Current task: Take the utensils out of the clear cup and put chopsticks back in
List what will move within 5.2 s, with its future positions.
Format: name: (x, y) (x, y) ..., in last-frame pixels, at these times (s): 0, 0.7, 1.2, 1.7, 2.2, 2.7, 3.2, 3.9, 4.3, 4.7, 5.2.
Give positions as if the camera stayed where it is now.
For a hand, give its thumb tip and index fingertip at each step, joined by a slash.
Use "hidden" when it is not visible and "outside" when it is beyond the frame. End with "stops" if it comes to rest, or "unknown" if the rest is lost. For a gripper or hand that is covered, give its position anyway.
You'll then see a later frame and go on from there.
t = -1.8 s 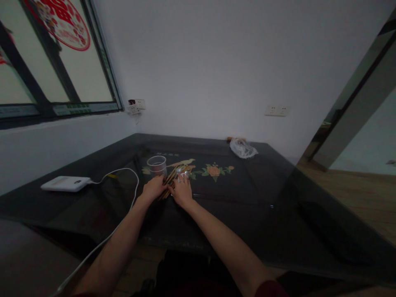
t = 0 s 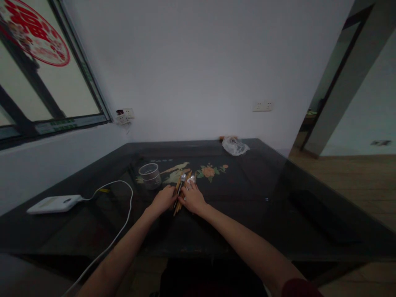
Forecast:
pair of wooden chopsticks: (178, 187) (209, 189) (225, 189) (225, 185) stops
pair of wooden chopsticks: hidden (217, 192) (236, 190) (237, 192) (238, 192) (235, 190) stops
white ceramic soup spoon: hidden (221, 188) (238, 185) (239, 186) (238, 189) stops
small metal spoon: (183, 179) (212, 179) (227, 180) stops
large metal spoon: (192, 179) (224, 178) (240, 177) (240, 178) (239, 178) hidden hidden (237, 176) stops
left hand: (176, 195)/(176, 194) (212, 197)/(209, 194) (229, 197)/(225, 191) (230, 203)/(229, 192) (232, 204)/(231, 193) stops
right hand: (178, 198)/(180, 191) (214, 197)/(213, 191) (231, 195)/(229, 189) (232, 197)/(229, 186) (234, 195)/(231, 186) (237, 191)/(234, 179) (237, 192)/(234, 182) (241, 185)/(239, 178) (238, 188)/(236, 179) stops

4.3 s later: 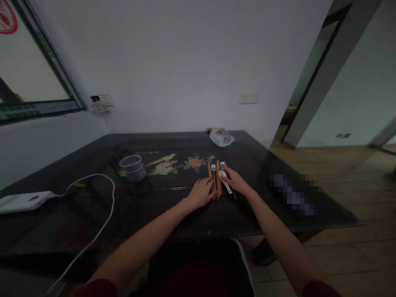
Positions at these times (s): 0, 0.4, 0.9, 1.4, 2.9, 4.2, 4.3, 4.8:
clear plastic cup: (133, 167) (133, 167) (133, 167) (133, 167) (133, 167) (174, 168) (182, 167) (195, 167)
left hand: (217, 192)/(216, 182) (217, 192)/(216, 182) (218, 192)/(217, 181) (216, 189)/(216, 182) (110, 162)/(111, 158) (166, 168)/(170, 164) (174, 168)/(178, 164) (188, 174)/(188, 164)
right hand: (222, 177)/(220, 169) (220, 178)/(219, 170) (219, 178)/(219, 169) (217, 179)/(217, 170) (189, 169)/(189, 158) (177, 181)/(179, 164) (185, 180)/(187, 164) (199, 176)/(198, 163)

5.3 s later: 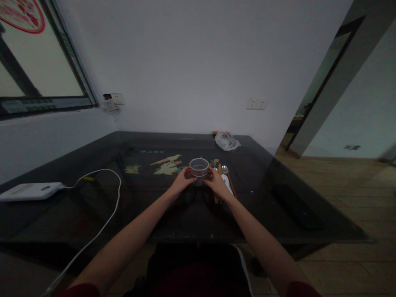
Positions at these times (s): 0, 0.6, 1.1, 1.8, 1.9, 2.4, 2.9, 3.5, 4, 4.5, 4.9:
pair of wooden chopsticks: (216, 196) (216, 196) (216, 196) (216, 196) (216, 196) (216, 196) (216, 196) (216, 196) (216, 196) (214, 186) (214, 189)
left hand: (198, 179)/(194, 168) (198, 181)/(195, 169) (199, 181)/(195, 169) (199, 181)/(195, 168) (199, 182)/(196, 169) (200, 182)/(197, 170) (199, 179)/(194, 163) (185, 164)/(186, 157) (216, 211)/(222, 211) (215, 207)/(223, 200) (215, 208)/(223, 201)
right hand: (204, 181)/(204, 167) (203, 182)/(204, 169) (203, 183)/(204, 170) (205, 182)/(206, 169) (204, 182)/(206, 169) (204, 183)/(205, 170) (206, 183)/(207, 168) (215, 171)/(216, 165) (214, 170)/(212, 168) stops

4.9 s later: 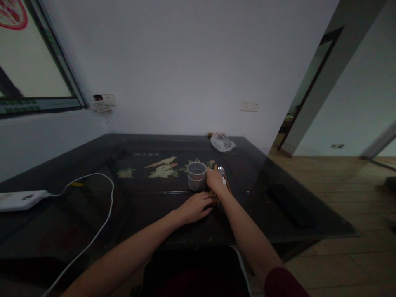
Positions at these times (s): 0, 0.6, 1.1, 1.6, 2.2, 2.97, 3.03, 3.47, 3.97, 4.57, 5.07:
pair of wooden chopsticks: (211, 191) (213, 190) (213, 174) (207, 167) (208, 170) (209, 172) (209, 172) (209, 171) (208, 171) (209, 169) (213, 170)
left hand: (212, 210)/(220, 203) (210, 206)/(216, 203) (206, 197)/(210, 196) (209, 192)/(209, 190) (209, 194)/(209, 193) (205, 194)/(206, 195) (205, 194)/(206, 195) (205, 194)/(205, 195) (205, 194)/(206, 194) (202, 188)/(201, 188) (194, 176)/(185, 162)
right hand: (210, 174)/(208, 172) (209, 175)/(210, 169) (213, 168)/(215, 165) (205, 169)/(211, 166) (206, 168)/(203, 166) (206, 171)/(205, 172) (206, 170)/(205, 172) (207, 170)/(204, 169) (206, 171)/(204, 170) (207, 170)/(206, 169) (214, 164)/(214, 164)

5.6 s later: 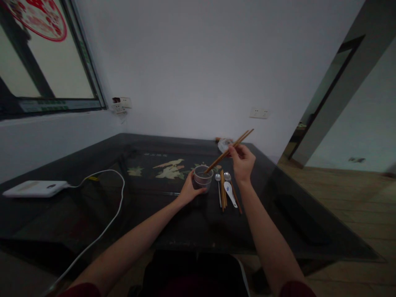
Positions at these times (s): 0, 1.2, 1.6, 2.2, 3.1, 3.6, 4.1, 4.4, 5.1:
pair of wooden chopsticks: (228, 151) (204, 160) stops
right hand: (230, 147)/(229, 147) (202, 158)/(204, 160) (201, 158)/(204, 160) (202, 158)/(204, 159) (206, 158)/(206, 157) (223, 169)/(223, 168) (223, 177)/(223, 178) (224, 177)/(224, 178) (228, 175)/(227, 177)

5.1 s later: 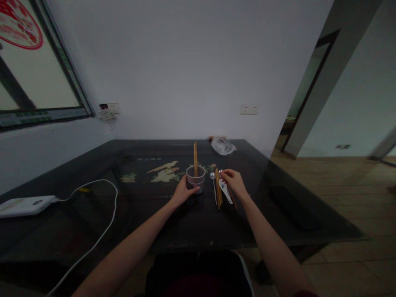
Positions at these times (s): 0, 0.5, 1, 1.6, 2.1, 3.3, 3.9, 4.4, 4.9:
pair of wooden chopsticks: (218, 189) (218, 189) (218, 189) (218, 189) (219, 180) (218, 182) (218, 183) (219, 182) (225, 181)
left hand: (199, 188)/(193, 177) (199, 188)/(193, 176) (198, 185)/(189, 170) (199, 185)/(204, 179) (223, 190)/(221, 188) (221, 189)/(214, 187) (221, 190)/(215, 189) (223, 187)/(216, 185) (226, 188)/(221, 184)
right hand: (221, 173)/(220, 175) (226, 171)/(225, 172) (226, 171)/(225, 173) (225, 173)/(224, 174) (224, 175)/(222, 175) (224, 182)/(224, 181) (223, 182)/(224, 181) (224, 180)/(224, 180) (225, 171)/(225, 177)

